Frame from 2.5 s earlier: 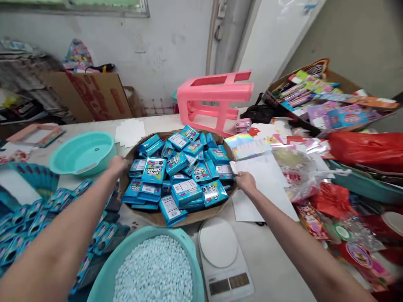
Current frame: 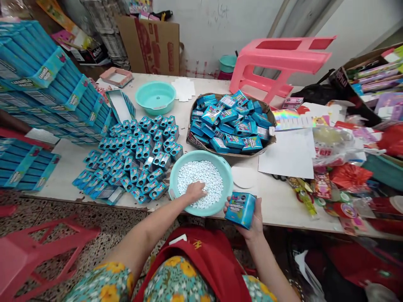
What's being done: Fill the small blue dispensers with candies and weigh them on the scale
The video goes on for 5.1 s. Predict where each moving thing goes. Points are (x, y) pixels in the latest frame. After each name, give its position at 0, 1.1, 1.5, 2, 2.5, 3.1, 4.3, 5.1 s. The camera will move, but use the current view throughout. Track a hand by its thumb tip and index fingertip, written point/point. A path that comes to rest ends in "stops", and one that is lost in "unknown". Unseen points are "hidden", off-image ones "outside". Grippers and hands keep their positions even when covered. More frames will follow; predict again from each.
small blue candy dispenser: (241, 209) (214, 182) (211, 181) (214, 181) (218, 179) (231, 179) (216, 178) (216, 179)
left hand: (207, 192)/(205, 190) (205, 161)/(207, 167) (203, 162)/(205, 166) (208, 163)/(208, 166) (193, 162)/(196, 166) (211, 178)/(209, 179) (210, 156)/(210, 164) (210, 154)/(214, 162)
right hand: (258, 197)/(234, 194) (217, 185)/(216, 177) (214, 185)/(213, 177) (216, 186)/(216, 177) (221, 185)/(222, 175) (232, 183)/(236, 176) (218, 181)/(220, 174) (219, 180)/(219, 173)

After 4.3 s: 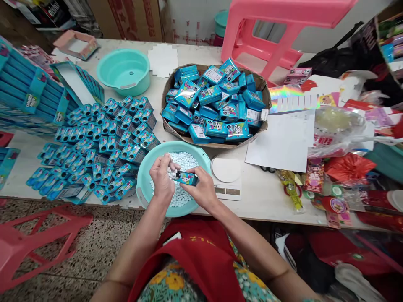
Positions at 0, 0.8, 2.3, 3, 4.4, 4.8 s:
small blue candy dispenser: (186, 178) (186, 180) (231, 166) stops
small blue candy dispenser: (198, 133) (198, 133) (201, 133) (210, 196) (190, 181) (180, 185)
left hand: (169, 156)/(171, 165) (168, 154)/(175, 164) (206, 133)/(195, 122) (202, 191)/(208, 184) (173, 166)/(174, 169) (167, 163)/(167, 163)
right hand: (183, 185)/(186, 176) (184, 184)/(185, 175) (249, 169)/(256, 161) (218, 199)/(215, 175) (187, 186)/(190, 177) (178, 188)/(179, 179)

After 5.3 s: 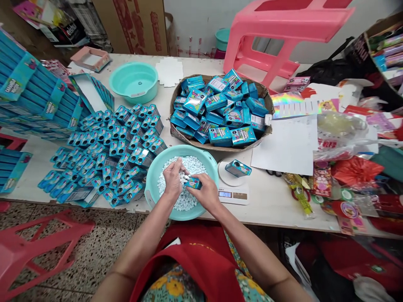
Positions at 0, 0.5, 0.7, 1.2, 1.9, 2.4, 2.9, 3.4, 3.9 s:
small blue candy dispenser: (192, 182) (194, 183) (194, 183) (206, 177) (195, 186) (196, 185) (197, 181) (195, 179) (215, 185)
left hand: (180, 160)/(183, 170) (181, 158)/(185, 166) (186, 158)/(188, 166) (189, 182)/(182, 179) (179, 165)/(181, 166) (181, 159)/(185, 167) (182, 156)/(187, 168) (175, 152)/(180, 164) (193, 173)/(189, 175)
right hand: (189, 188)/(190, 179) (190, 188)/(192, 178) (190, 187)/(191, 178) (201, 183)/(205, 173) (192, 190)/(193, 180) (193, 189)/(194, 179) (193, 186)/(196, 176) (191, 185)/(194, 175) (212, 193)/(215, 181)

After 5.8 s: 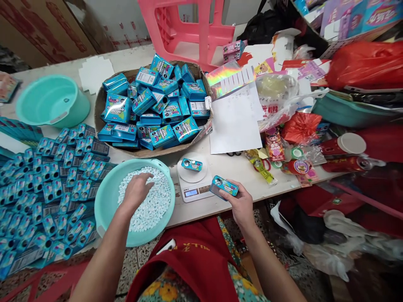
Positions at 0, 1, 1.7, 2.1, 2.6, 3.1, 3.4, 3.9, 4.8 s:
small blue candy dispenser: (192, 165) (192, 165) (108, 167) (88, 146) (105, 152) stops
small blue candy dispenser: (224, 187) (225, 186) (192, 175) (189, 171) (189, 171) (189, 172) (172, 180) (141, 202) (191, 171)
left hand: (154, 181)/(155, 178) (177, 167)/(177, 168) (105, 171)/(96, 163) (92, 147)/(76, 143) (101, 148)/(91, 152) (163, 194)/(161, 194) (140, 191)/(141, 198) (90, 192)/(106, 203) (149, 153)/(150, 141)
right hand: (221, 191)/(227, 181) (223, 188)/(229, 179) (189, 179)/(197, 169) (201, 178)/(208, 167) (205, 176)/(207, 171) (185, 177)/(193, 166) (168, 187)/(171, 176) (138, 210)/(137, 199) (189, 175)/(193, 166)

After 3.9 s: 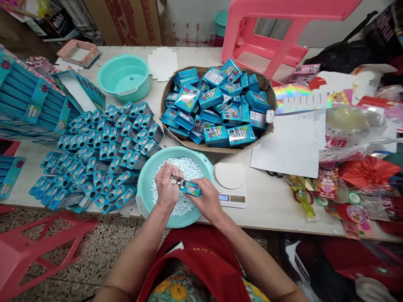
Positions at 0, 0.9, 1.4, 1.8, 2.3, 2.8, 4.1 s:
small blue candy dispenser: (190, 188) (238, 175) (243, 175) (242, 175) (241, 175) (238, 176) (163, 196)
small blue candy dispenser: (216, 135) (215, 134) (204, 133) (251, 176) (280, 204) hidden hidden
left hand: (169, 163)/(175, 177) (206, 145)/(211, 135) (209, 143)/(210, 128) (251, 169)/(253, 152) (234, 181)/(243, 162) (235, 179)/(238, 170) (165, 214)/(160, 188)
right hand: (188, 193)/(190, 184) (237, 178)/(242, 171) (269, 185)/(279, 174) (253, 187)/(263, 172) (280, 207)/(290, 208) unknown

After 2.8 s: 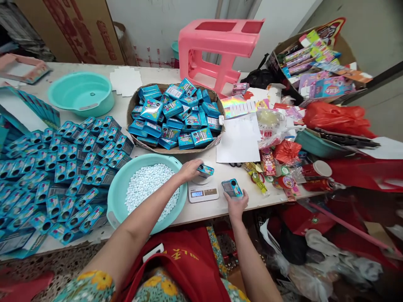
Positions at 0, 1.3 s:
small blue candy dispenser: (205, 170) (134, 198)
left hand: (203, 173)/(205, 166) (138, 214)/(131, 191)

